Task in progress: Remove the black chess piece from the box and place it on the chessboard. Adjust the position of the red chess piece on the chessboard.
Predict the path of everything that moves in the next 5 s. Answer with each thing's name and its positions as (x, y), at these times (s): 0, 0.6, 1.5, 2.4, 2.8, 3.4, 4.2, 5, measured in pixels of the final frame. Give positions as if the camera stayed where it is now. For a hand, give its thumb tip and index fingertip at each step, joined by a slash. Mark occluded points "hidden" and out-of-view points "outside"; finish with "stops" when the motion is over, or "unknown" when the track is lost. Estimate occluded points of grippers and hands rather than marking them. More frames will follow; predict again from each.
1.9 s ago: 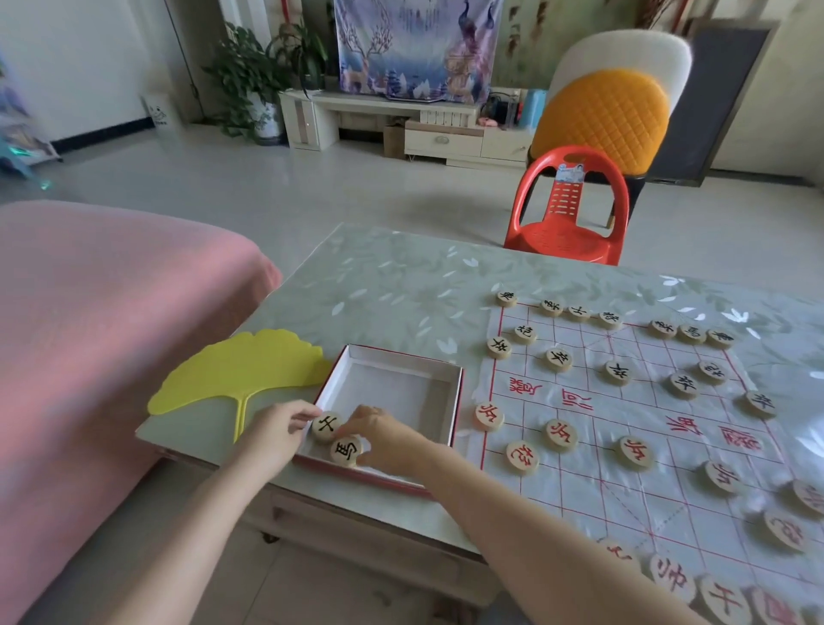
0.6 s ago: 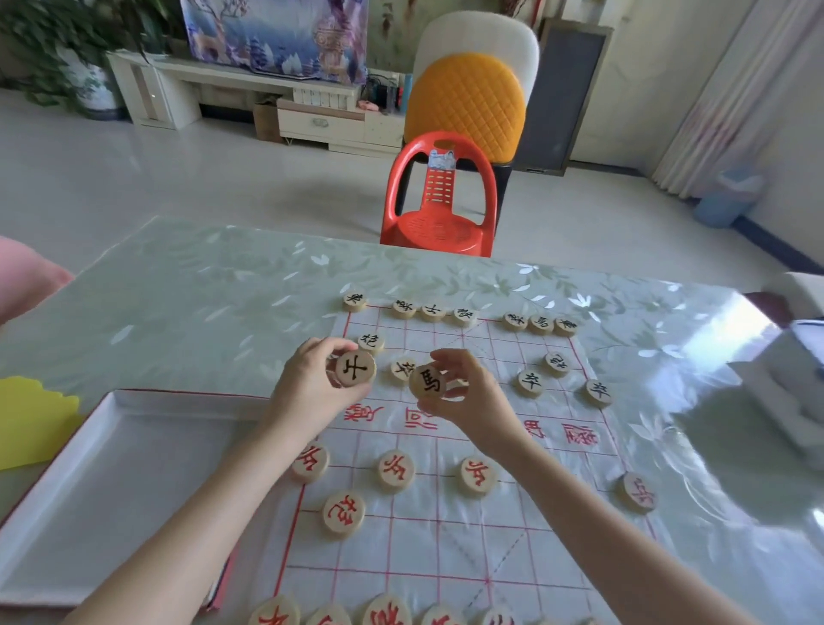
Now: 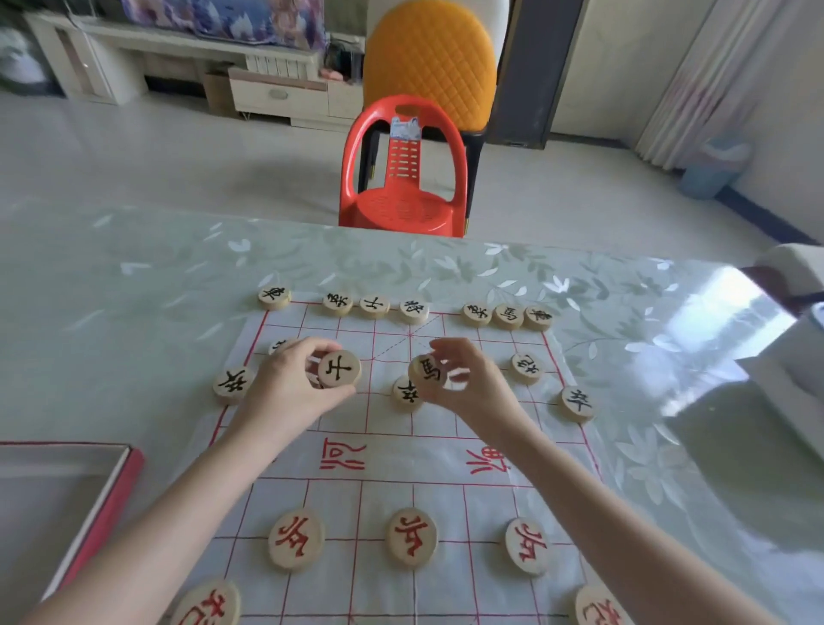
black advisor chess piece (士): (339, 369) (275, 354) (433, 306) (444, 313) stops
black horse chess piece (馬): (429, 372) (306, 290) (306, 298) stops
left hand: (357, 391)/(344, 351) (293, 374)/(284, 335) (449, 316)/(432, 290) (434, 322)/(431, 300) outside/(159, 585) outside outside outside
right hand: (415, 388)/(427, 344) (300, 292)/(310, 266) (514, 356)/(505, 340) (515, 377)/(509, 355) (438, 595)/(428, 537) outside outside outside

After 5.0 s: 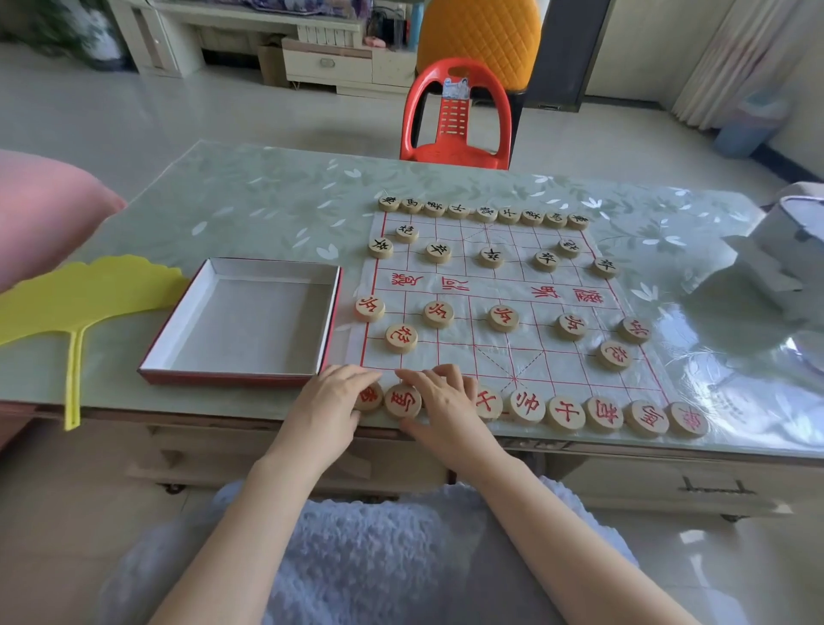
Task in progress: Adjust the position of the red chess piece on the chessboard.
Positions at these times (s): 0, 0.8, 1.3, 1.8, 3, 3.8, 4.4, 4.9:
left hand: (360, 401)/(381, 358) (371, 404)/(359, 370) (370, 405)/(360, 366) (449, 393)/(443, 350) (470, 406)/(432, 356) (469, 410)/(438, 375) (453, 409)/(446, 368) (484, 403)/(477, 354)
right hand: (400, 410)/(398, 361) (382, 421)/(404, 374) (385, 419)/(401, 376) (503, 405)/(512, 371) (460, 412)/(485, 369) (472, 412)/(479, 375) (470, 415)/(478, 375) (555, 383)/(557, 358)

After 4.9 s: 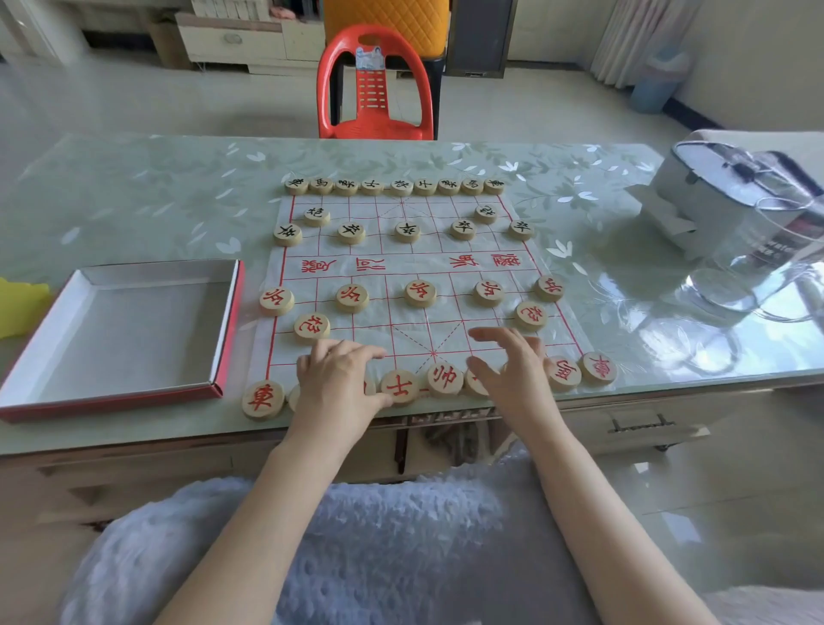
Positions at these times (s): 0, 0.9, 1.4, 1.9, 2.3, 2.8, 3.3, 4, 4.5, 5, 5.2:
left hand: (397, 384)/(386, 334) (464, 380)/(452, 342) (453, 381)/(448, 337) (455, 384)/(441, 349) (455, 385)/(442, 350) (481, 381)/(463, 334) (530, 369)/(542, 332) (538, 377)/(551, 332) (557, 386)/(543, 335) (547, 378)/(528, 347) (547, 376)/(525, 347)
right hand: (467, 352)/(468, 326) (459, 389)/(476, 341) (464, 390)/(477, 340) (461, 395)/(482, 348) (472, 393)/(480, 352) (527, 363)/(536, 325) (579, 388)/(560, 342) (566, 382)/(556, 331) (552, 381)/(556, 334) (553, 379)/(553, 340) (554, 378)/(553, 342)

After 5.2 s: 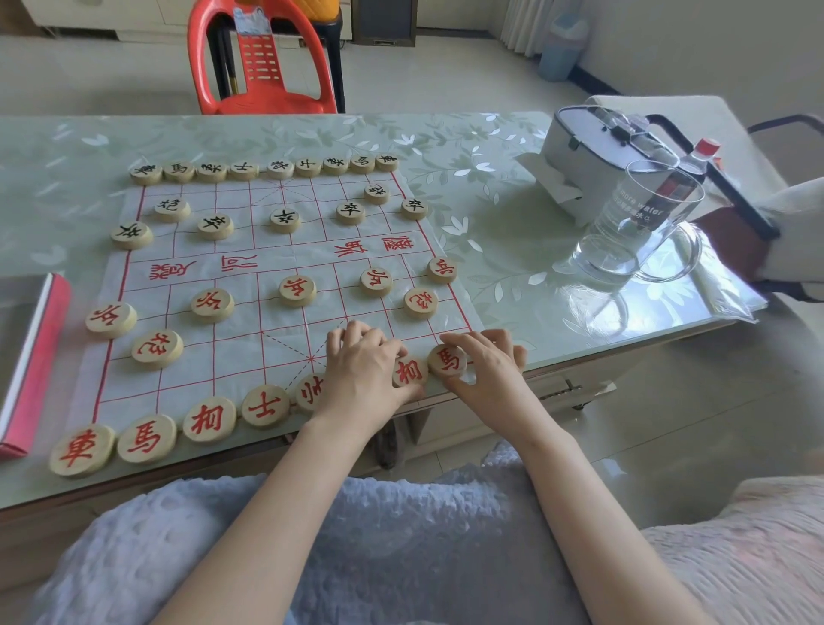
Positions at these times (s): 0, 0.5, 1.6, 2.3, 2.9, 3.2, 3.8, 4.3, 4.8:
left hand: (431, 370)/(410, 339) (432, 371)/(410, 337) (419, 376)/(419, 322) (410, 375)/(415, 330) (415, 376)/(414, 333) (416, 376)/(414, 333) (375, 310)/(376, 285) (419, 295)/(428, 267) (427, 302)/(420, 267)
right hand: (442, 369)/(440, 330) (443, 372)/(442, 328) (486, 365)/(488, 321) (474, 367)/(493, 325) (476, 367)/(491, 326) (476, 372)/(487, 334) (421, 281)/(440, 262) (455, 263)/(459, 242) (429, 287)/(438, 277)

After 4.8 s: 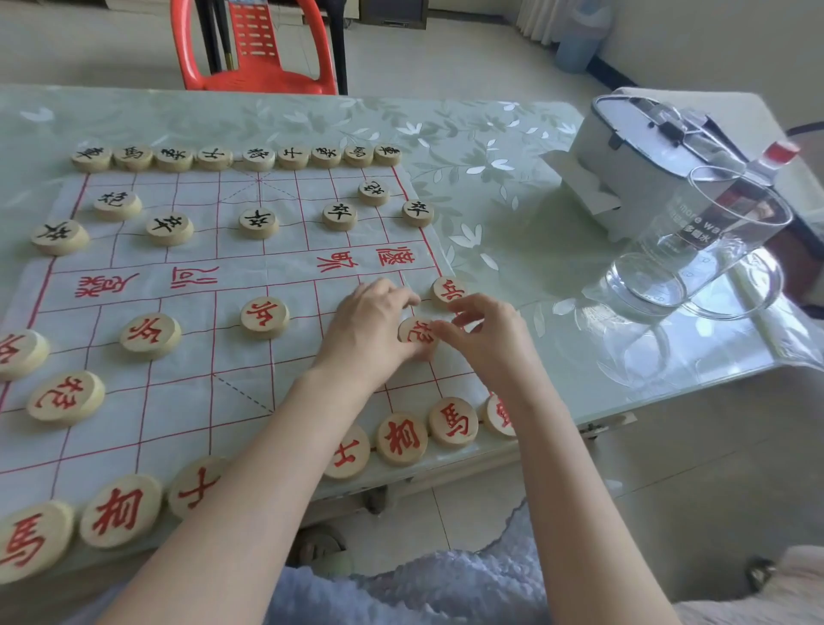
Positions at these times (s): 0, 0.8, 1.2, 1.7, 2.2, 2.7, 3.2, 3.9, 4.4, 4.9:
left hand: (429, 338)/(423, 291) (400, 305)/(352, 268) (372, 311)/(381, 256) (386, 312)/(364, 280) (387, 320)/(367, 271) (380, 321)/(367, 278) (378, 320)/(366, 276) (205, 315)/(213, 278) (158, 335)/(122, 288) (129, 344)/(171, 293)
right hand: (433, 320)/(445, 304) (407, 342)/(433, 302) (425, 348)/(416, 299) (401, 344)/(421, 306) (399, 348)/(422, 299) (398, 351)/(431, 311) (396, 349)/(430, 311) (287, 325)/(287, 286) (215, 316)/(280, 284) (260, 323)/(253, 286)

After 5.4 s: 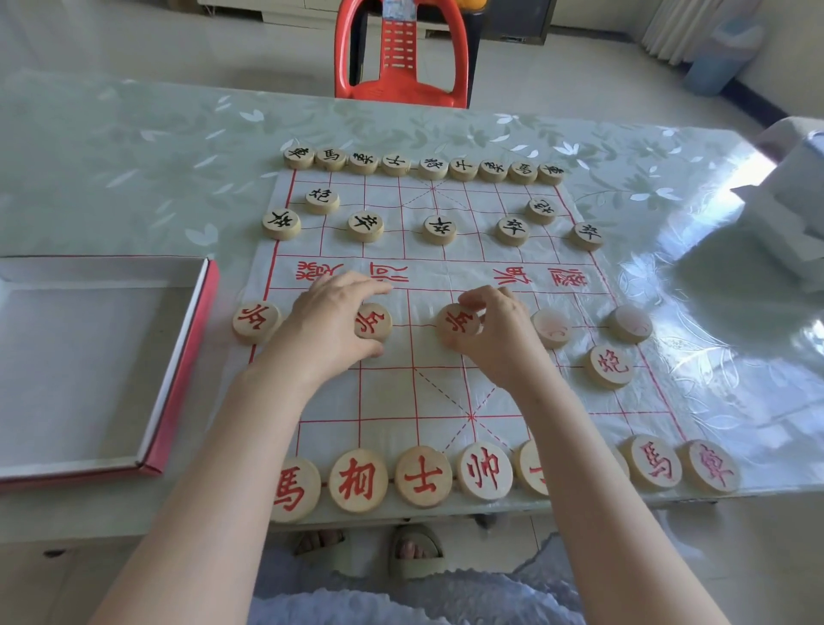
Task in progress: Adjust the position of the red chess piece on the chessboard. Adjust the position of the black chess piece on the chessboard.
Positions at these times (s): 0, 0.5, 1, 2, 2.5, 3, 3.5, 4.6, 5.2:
left hand: (385, 342)/(392, 279) (380, 340)/(371, 296) (381, 341)/(370, 295) (245, 320)/(275, 280) (288, 327)/(271, 298) (272, 346)/(281, 298) (261, 348)/(288, 298) (278, 342)/(276, 296) (282, 333)/(275, 282)
right hand: (445, 330)/(462, 293) (453, 335)/(460, 291) (459, 339)/(453, 291) (256, 379)/(304, 328) (297, 385)/(279, 327) (299, 382)/(296, 332) (286, 386)/(302, 327) (283, 385)/(299, 331) (278, 372)/(295, 313)

